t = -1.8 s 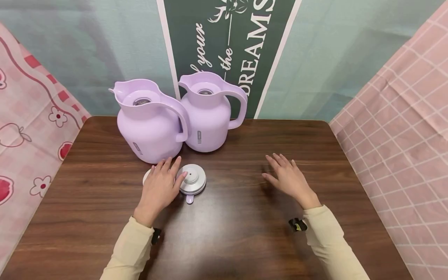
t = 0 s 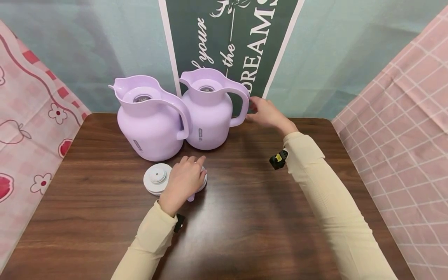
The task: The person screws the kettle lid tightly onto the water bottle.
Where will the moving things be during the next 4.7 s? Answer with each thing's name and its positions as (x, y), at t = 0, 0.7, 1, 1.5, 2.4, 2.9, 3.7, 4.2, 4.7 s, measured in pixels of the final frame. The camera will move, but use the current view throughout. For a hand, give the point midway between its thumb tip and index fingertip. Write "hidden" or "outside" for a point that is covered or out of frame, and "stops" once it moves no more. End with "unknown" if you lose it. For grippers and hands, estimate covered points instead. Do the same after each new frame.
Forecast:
lilac thermos kettle: (209, 113) (208, 112) (209, 113) (211, 113) (211, 116) (212, 117) (213, 117) (215, 118) (219, 122)
left hand: (208, 165) (212, 165) (211, 164) (209, 163) (200, 156) (203, 147) (201, 140) (202, 142) (205, 146)
right hand: (251, 108) (250, 103) (251, 107) (249, 122) (235, 138) (232, 141) (232, 141) (233, 144) (236, 151)

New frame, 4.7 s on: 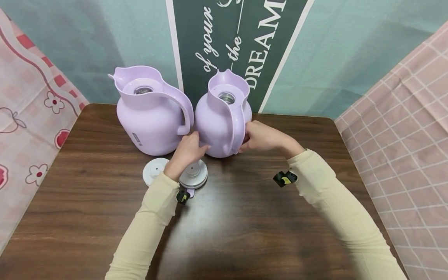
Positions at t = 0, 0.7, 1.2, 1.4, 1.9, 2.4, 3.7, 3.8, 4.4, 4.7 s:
lilac thermos kettle: (223, 118) (232, 125) (240, 131) (242, 134) (250, 141) (253, 148) stops
left hand: (208, 142) (214, 148) (221, 153) (223, 156) (230, 159) (231, 163) (232, 164) (231, 163) (215, 165) (209, 170)
right hand: (240, 148) (249, 159) (260, 167) (264, 171) (271, 181) (277, 191) (275, 200) stops

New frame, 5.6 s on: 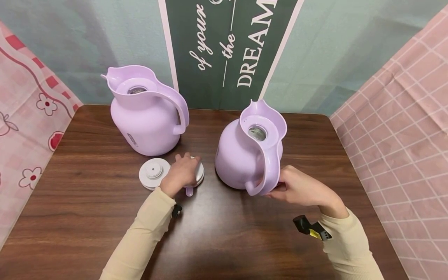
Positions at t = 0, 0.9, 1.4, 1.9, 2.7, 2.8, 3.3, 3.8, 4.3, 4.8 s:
lilac and white kettle lid: (191, 173) (195, 166) (197, 163) (200, 160) (201, 156) (202, 156) (200, 146) (201, 127) (204, 120) (203, 121)
left hand: (200, 174) (202, 167) (204, 162) (205, 159) (205, 156) (205, 156) (200, 147) (202, 127) (203, 119) (214, 115)

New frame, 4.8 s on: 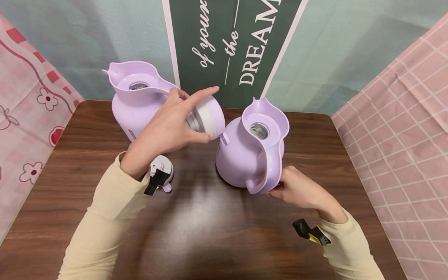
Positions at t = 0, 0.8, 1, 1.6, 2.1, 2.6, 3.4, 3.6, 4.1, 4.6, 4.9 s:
lilac and white kettle lid: (206, 118) (213, 104) (225, 98) (255, 91) (269, 94) (276, 103) (270, 114) (269, 117) stops
left hand: (216, 112) (223, 102) (235, 96) (265, 90) (280, 92) (283, 100) (276, 109) (276, 112) (275, 112) (276, 109) (275, 112)

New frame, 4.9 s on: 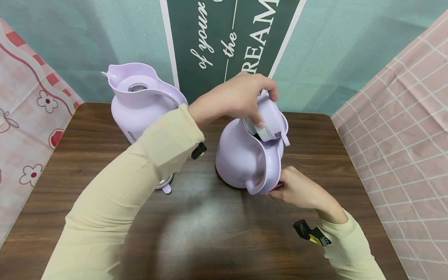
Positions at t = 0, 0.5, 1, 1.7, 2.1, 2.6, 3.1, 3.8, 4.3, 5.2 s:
left hand: (273, 113) (268, 116) (270, 113) (269, 114) (260, 116) (262, 116) (266, 118) stops

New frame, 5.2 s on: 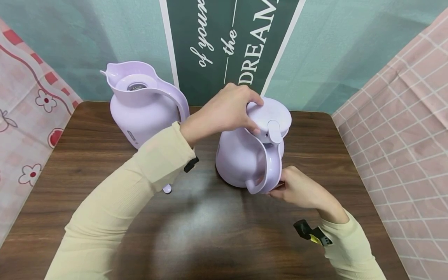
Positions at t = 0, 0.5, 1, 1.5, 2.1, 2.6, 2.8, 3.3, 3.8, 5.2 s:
left hand: (267, 117) (262, 120) (253, 115) (259, 107) (258, 107) (255, 110) (256, 106) (255, 106) (253, 109) (254, 100)

